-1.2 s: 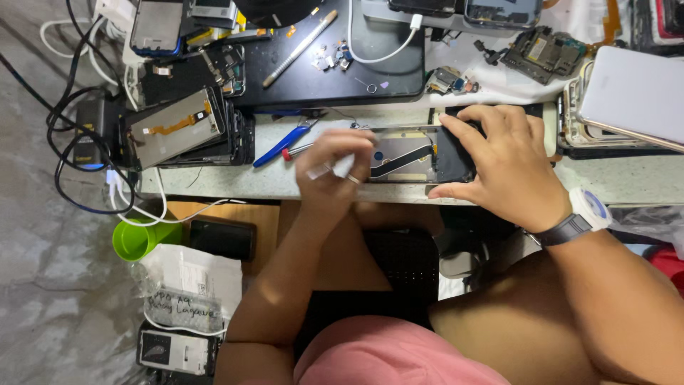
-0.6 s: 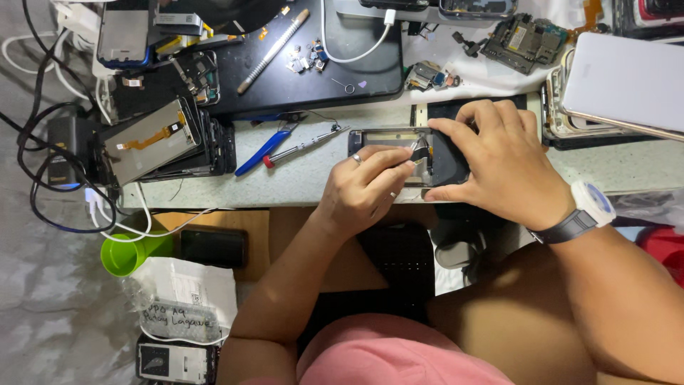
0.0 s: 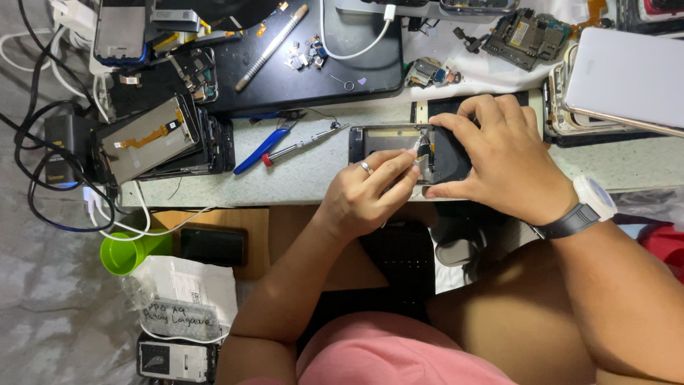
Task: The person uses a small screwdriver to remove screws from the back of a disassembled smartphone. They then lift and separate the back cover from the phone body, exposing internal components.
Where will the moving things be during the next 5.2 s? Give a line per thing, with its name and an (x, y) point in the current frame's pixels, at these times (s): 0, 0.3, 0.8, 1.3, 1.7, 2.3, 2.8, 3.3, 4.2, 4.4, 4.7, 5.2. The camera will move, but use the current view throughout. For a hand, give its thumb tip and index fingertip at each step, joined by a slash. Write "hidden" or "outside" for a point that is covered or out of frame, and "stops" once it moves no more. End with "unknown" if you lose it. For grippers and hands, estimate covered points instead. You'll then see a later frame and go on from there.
silver metal tweezers: (411, 153) (414, 153) (416, 153) (421, 151) (423, 148) (423, 146) (418, 144) (418, 140) (386, 155) (383, 152) (390, 140) (402, 139)
left hand: (407, 183)/(413, 166) (408, 184)/(414, 168) (410, 180)/(414, 172) (414, 183)/(419, 173) (415, 182)/(420, 172) (411, 182)/(419, 169) (409, 167)/(414, 159) (407, 166)/(410, 161) (365, 174)/(375, 160) (341, 166)/(367, 155) (351, 155)/(382, 134) (382, 149)/(392, 138)
right hand: (431, 194)/(435, 122) (432, 195)/(436, 122) (433, 196)/(437, 123) (433, 196)/(435, 122) (434, 197)/(434, 122) (433, 193)/(440, 120) (438, 194)/(429, 116) (447, 185)/(442, 122) (451, 181)/(440, 111) (450, 183)/(442, 111) (451, 184)/(448, 106) (452, 186)/(452, 104)

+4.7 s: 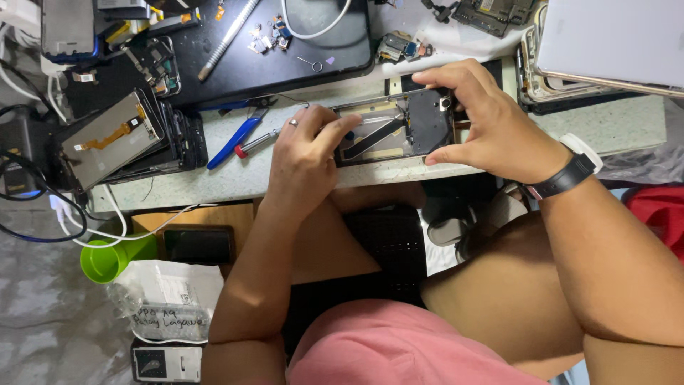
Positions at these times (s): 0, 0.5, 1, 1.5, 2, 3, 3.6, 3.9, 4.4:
silver metal tweezers: (363, 122) (374, 120) (379, 126) (311, 119) (270, 132) (289, 142) (280, 146) stops
small silver screwdriver with red cap: (271, 135) (271, 135) (271, 135) (271, 135) (276, 130) (284, 123) (308, 117) (398, 127) hidden
left hand: (327, 142)/(356, 117) (358, 133)/(366, 120) (367, 128)/(369, 126) (318, 125)/(323, 121) (305, 121)/(311, 110) (281, 133)/(274, 123) (312, 132)/(333, 108) (392, 124)/(398, 107) (409, 123)/(426, 95)
right hand: (431, 164)/(420, 82) (433, 165)/(423, 79) (433, 166)/(426, 80) (430, 163)/(421, 80) (424, 159)/(412, 81) (423, 161)/(420, 84) (413, 161)/(422, 73) stops

